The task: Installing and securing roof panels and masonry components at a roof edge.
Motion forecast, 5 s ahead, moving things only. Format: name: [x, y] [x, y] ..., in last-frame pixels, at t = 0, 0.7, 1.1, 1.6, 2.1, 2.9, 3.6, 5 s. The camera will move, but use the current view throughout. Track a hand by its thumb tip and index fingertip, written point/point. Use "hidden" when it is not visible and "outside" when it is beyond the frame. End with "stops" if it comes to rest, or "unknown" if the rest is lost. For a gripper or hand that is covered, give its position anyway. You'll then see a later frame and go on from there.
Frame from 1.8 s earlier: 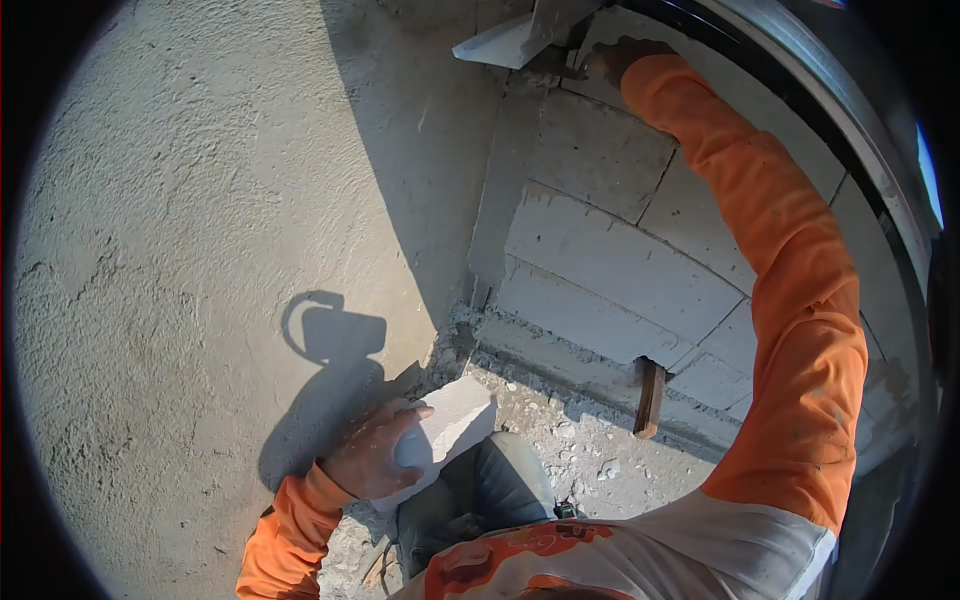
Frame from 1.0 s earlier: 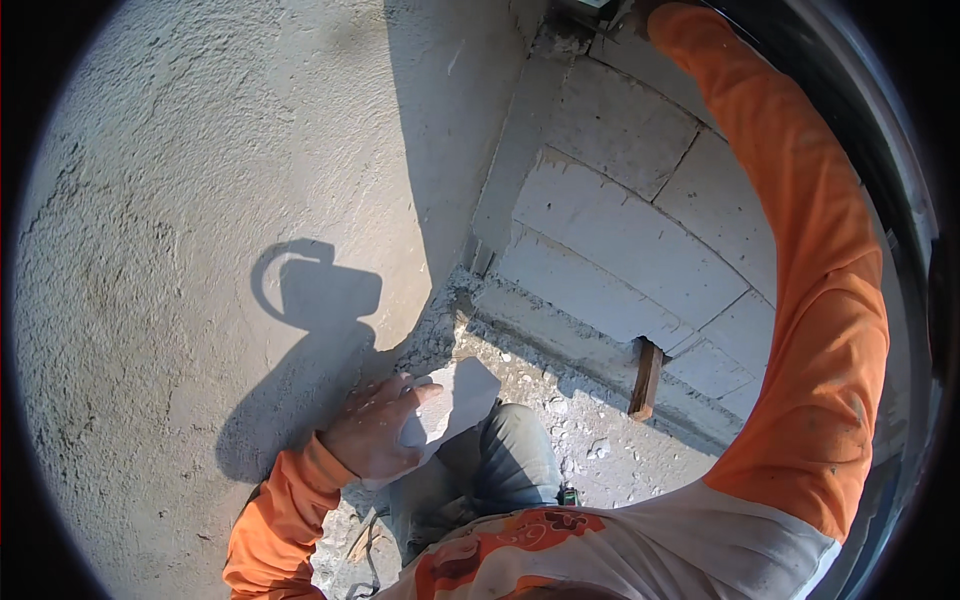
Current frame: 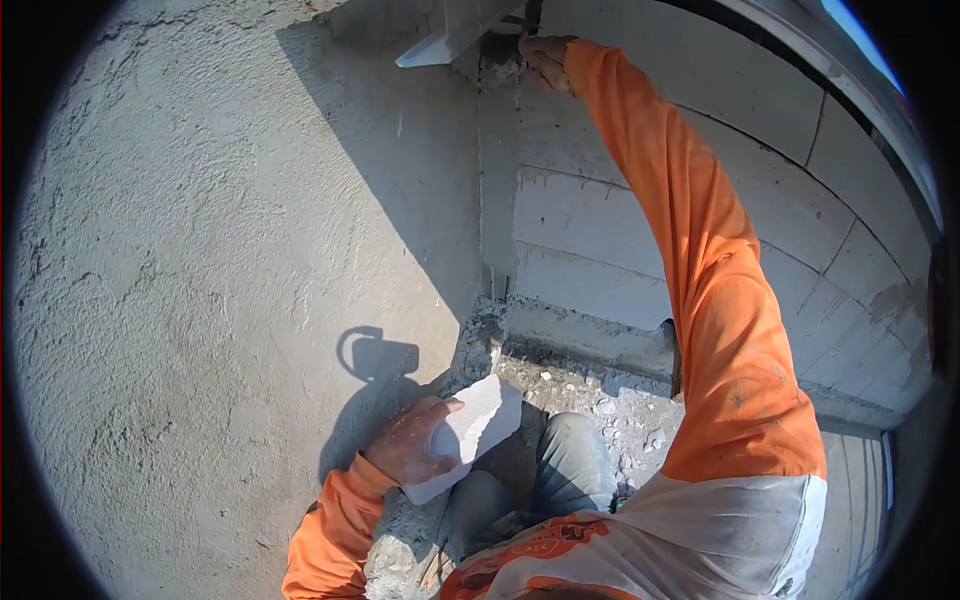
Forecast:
white cut concrete block: [466, 432] [457, 436] [460, 442] [497, 427] [514, 429] [664, 442] [692, 498] [604, 382]
wooden-handled mason's trowel: [518, 48] [496, 63] [613, 193] [695, 493] [612, 564] [700, 535] [703, 549] [635, 583]
left hand: [452, 463]/[455, 406] [449, 463]/[450, 407] [444, 464]/[439, 411] [475, 417]/[489, 417] [501, 417]/[509, 417] [657, 446]/[652, 447] [698, 496]/[694, 506] [608, 397]/[603, 396]
right hand: [517, 57]/[524, 64] [525, 70]/[529, 75] [622, 255]/[621, 264] [692, 521]/[691, 523] [618, 574]/[623, 577] [692, 568]/[680, 565] [644, 582]/[678, 565] [629, 591]/[645, 587]

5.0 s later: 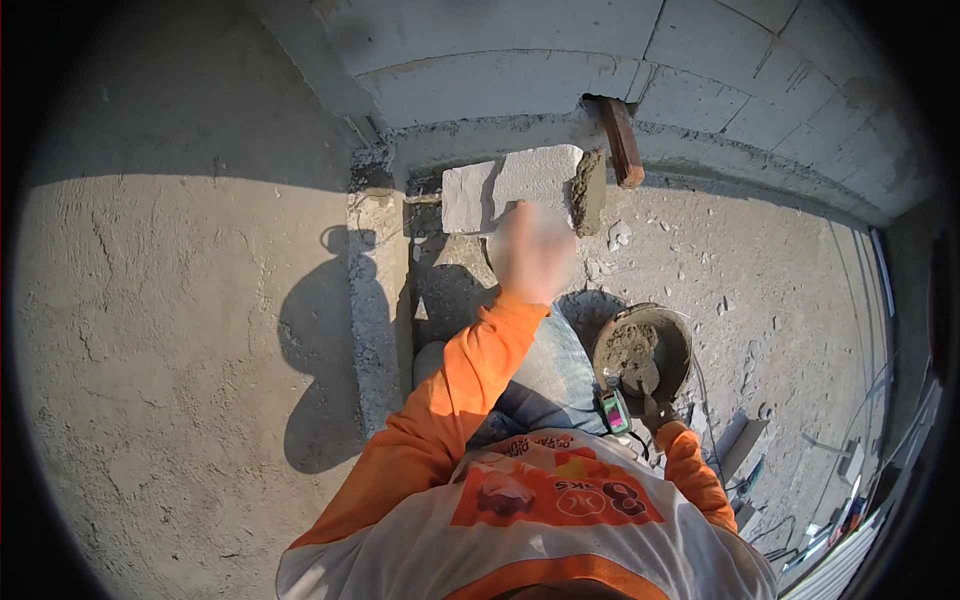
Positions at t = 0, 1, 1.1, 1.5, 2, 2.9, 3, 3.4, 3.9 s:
white cut concrete block: [513, 190] [391, 107] [390, 88] [421, 137] [434, 196] [435, 232] [447, 237] [486, 238] [457, 233]
wooden-handled mason's trowel: [648, 402] [642, 364] [641, 360] [638, 342] [642, 352] [647, 370] [642, 373] [648, 368] [659, 368]
left hand: [518, 211]/[523, 206] [406, 121]/[417, 118] [404, 102]/[419, 100] [398, 158]/[443, 165] [397, 221]/[435, 216] [411, 258]/[437, 235] [422, 259]/[445, 236] [455, 261]/[494, 253] [432, 257]/[463, 242]
right hand: [644, 414]/[660, 405] [512, 118]/[542, 59] [535, 100]/[559, 54] [622, 363]/[642, 336] [632, 392]/[645, 382] [633, 386]/[641, 383] [629, 392]/[638, 394] [652, 393]/[654, 394] [666, 398]/[673, 395]

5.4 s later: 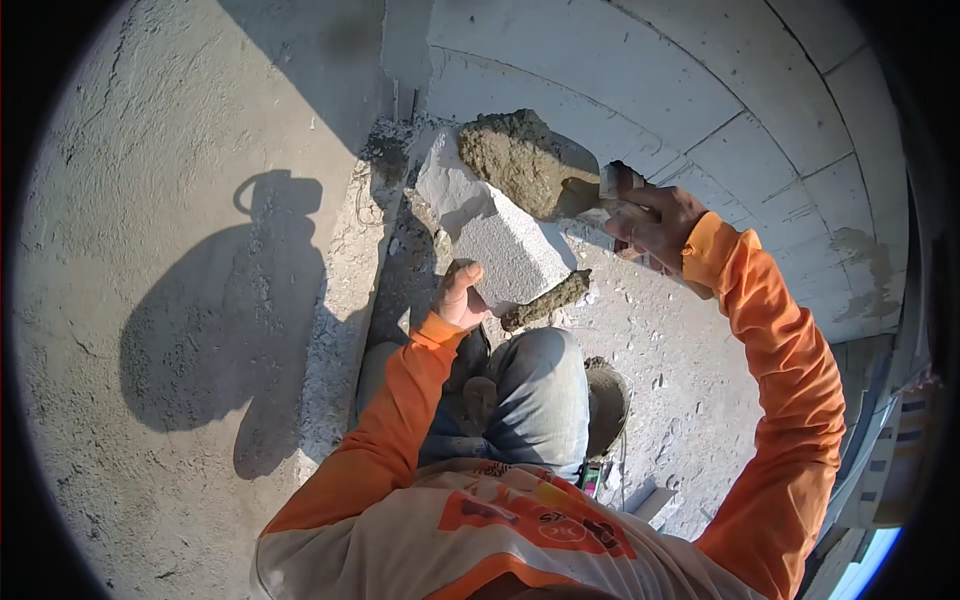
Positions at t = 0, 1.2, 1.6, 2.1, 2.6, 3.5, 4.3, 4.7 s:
white cut concrete block: [495, 237] [448, 196] [448, 185] [426, 200] [470, 189] [450, 191] [389, 203] [401, 237]
wooden-handled mason's trowel: [570, 180] [576, 130] [635, 385] [572, 430] [607, 432] [637, 382] [555, 428] [641, 398]
left hand: [474, 266]/[493, 249] [424, 234]/[447, 209] [420, 206]/[443, 183] [390, 210]/[430, 194] [421, 215]/[443, 183] [402, 215]/[432, 194] [369, 250]/[412, 197] [356, 270]/[374, 245]
right hand: [609, 224]/[620, 221] [624, 205]/[625, 174] [652, 420]/[658, 408] [566, 458]/[571, 453] [624, 467]/[623, 465] [651, 416]/[662, 409] [559, 446]/[566, 442] [649, 428]/[658, 427]

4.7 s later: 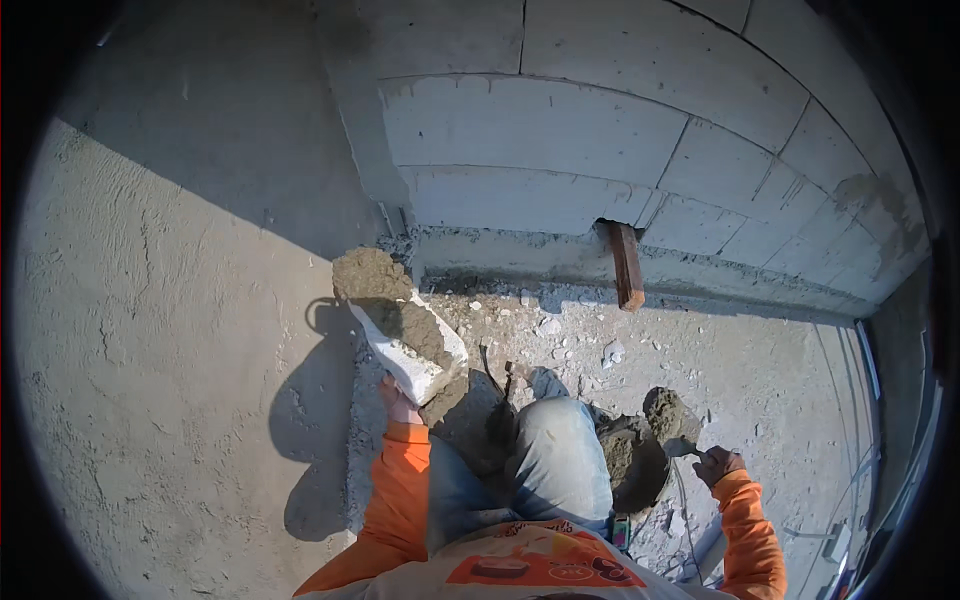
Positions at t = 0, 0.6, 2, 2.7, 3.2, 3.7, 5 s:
white cut concrete block: [406, 337] [413, 377] [414, 270] [411, 273] [409, 295] [415, 291] outside
wooden-handled mason's trowel: [679, 435] [509, 255] [644, 450] hidden hidden hidden hidden
left hand: [371, 373]/[386, 348] [395, 424]/[416, 386] [390, 317]/[414, 285] [387, 313]/[414, 285] [395, 337]/[419, 305] [401, 329]/[428, 303] outside/[250, 6]
right hand: [692, 462]/[703, 459] [602, 239]/[588, 221] [646, 473]/[650, 471] [577, 233]/[578, 204] outside outside [352, 13]/outside

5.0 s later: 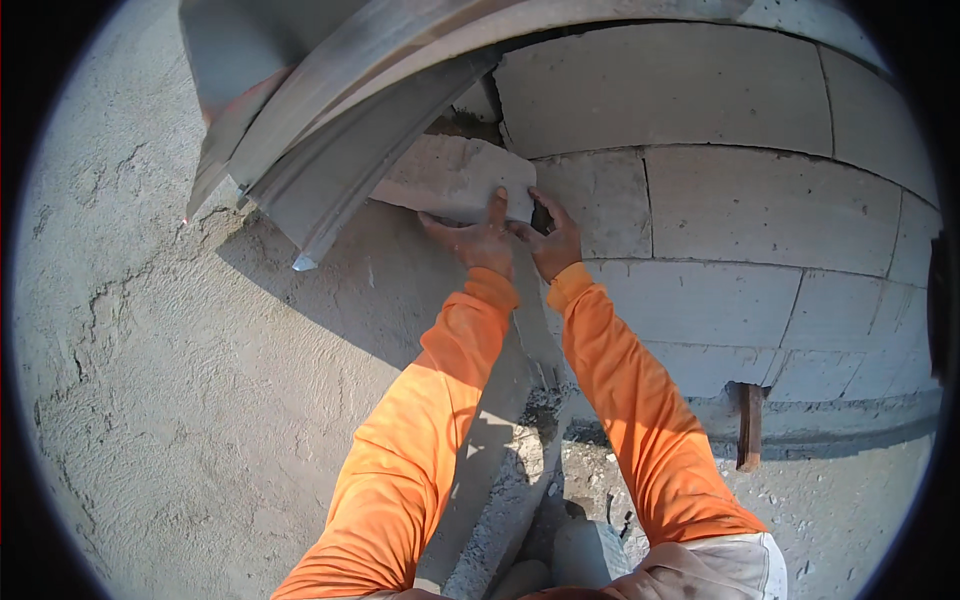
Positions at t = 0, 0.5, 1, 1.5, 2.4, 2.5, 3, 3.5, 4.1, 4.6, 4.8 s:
white cut concrete block: [453, 177] [457, 127] [464, 124] [464, 118] [460, 111] [462, 113] [464, 121] [431, 118] [475, 115] [463, 129] [463, 129]
left hand: [502, 189]/[428, 206] [471, 141]/[394, 142] [464, 145]/[407, 118] [436, 133]/[408, 101] [432, 116]/[406, 86] [435, 118]/[407, 87] [444, 131]/[415, 80] [409, 134]/[375, 80] [459, 137]/[427, 89] [446, 163]/[440, 118] [450, 220]/[436, 183]
right hand: [513, 225]/[533, 190] [471, 172]/[488, 147] [464, 154]/[479, 134] [449, 138]/[468, 127] [444, 125]/[464, 120] [444, 126]/[464, 122] [523, 320]/[533, 310] [535, 448]/[540, 438] [623, 547]/[631, 541] [664, 541]/[676, 524] [676, 532]/[704, 513]

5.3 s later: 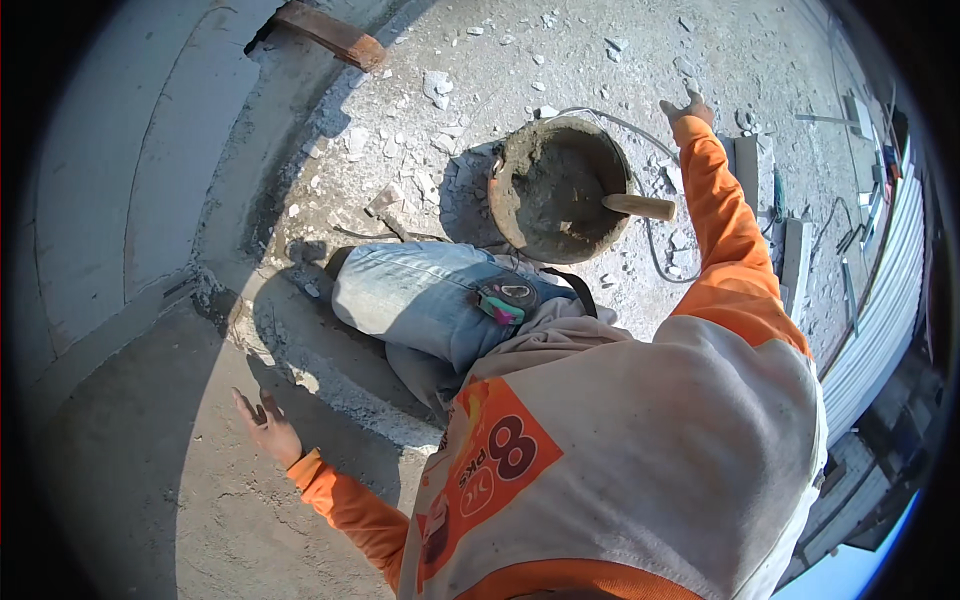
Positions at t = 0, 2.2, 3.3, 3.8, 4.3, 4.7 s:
small metal hammer: [393, 222] [344, 157] hidden hidden hidden hidden
left hand: [261, 392]/[237, 388] [282, 509]/[268, 507] outside stops
right hand: [666, 104]/[693, 91] [359, 129]/[364, 143] unknown

